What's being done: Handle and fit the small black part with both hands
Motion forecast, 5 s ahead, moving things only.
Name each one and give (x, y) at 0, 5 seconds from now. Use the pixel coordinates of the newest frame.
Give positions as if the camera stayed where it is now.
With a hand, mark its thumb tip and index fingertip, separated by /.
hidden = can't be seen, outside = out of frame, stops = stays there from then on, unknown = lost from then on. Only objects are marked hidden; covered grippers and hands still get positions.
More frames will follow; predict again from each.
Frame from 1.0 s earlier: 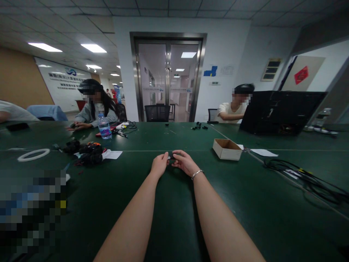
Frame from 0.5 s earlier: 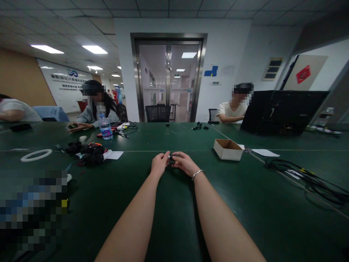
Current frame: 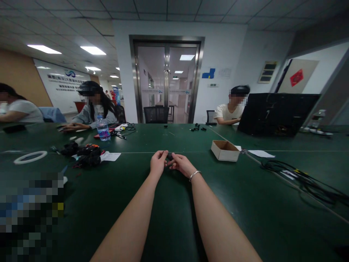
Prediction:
small black part with metal connector: (169, 158) (177, 162)
left hand: (168, 150)/(168, 154) (141, 186)/(141, 172)
right hand: (171, 153)/(170, 158) (173, 167)/(174, 163)

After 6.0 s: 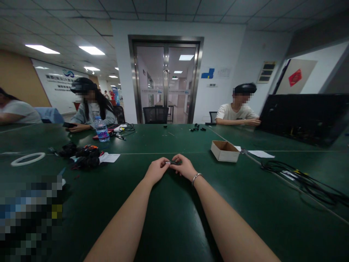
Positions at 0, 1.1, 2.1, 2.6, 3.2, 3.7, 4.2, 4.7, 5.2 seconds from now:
left hand: (169, 164)/(170, 164) (168, 163)/(169, 162) (167, 158)/(167, 167) (167, 157)/(166, 168) (166, 156)/(165, 169) (166, 156)/(166, 166) (166, 158)/(167, 164) (167, 160)/(167, 161) (167, 163)/(168, 159)
right hand: (170, 166)/(172, 162) (175, 164)/(174, 158) (174, 165)/(172, 158) (174, 165)/(172, 158) (173, 165)/(172, 157) (173, 161)/(173, 158) stops

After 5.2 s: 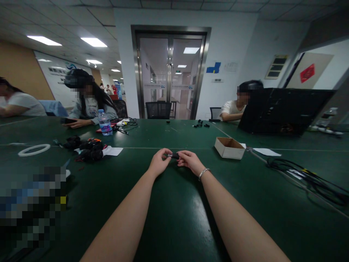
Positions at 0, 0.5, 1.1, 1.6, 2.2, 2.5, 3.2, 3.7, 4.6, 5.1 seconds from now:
left hand: (171, 157)/(172, 154) (170, 152)/(169, 161) (168, 155)/(167, 150) (170, 156)/(170, 152) stops

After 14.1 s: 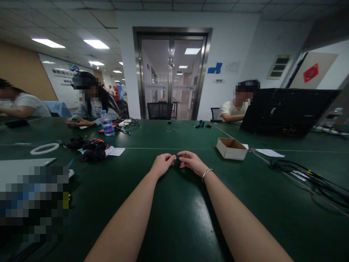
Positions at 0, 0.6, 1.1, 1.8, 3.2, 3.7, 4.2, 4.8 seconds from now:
small black part with metal connector: (177, 159) (175, 161) (177, 164) (240, 215) hidden hidden hidden hidden
small black part with metal connector: hidden hidden hidden outside (62, 254) (144, 185) (172, 164) (172, 157)
left hand: (175, 156)/(175, 161) (176, 156)/(172, 163) (177, 162)/(174, 165) outside (70, 256)/(83, 242) (155, 184)/(155, 181) (174, 157)/(174, 158) (175, 152)/(174, 154)
right hand: (178, 159)/(178, 155) (174, 164)/(174, 162) (177, 165)/(174, 165) (234, 217)/(241, 216) unknown

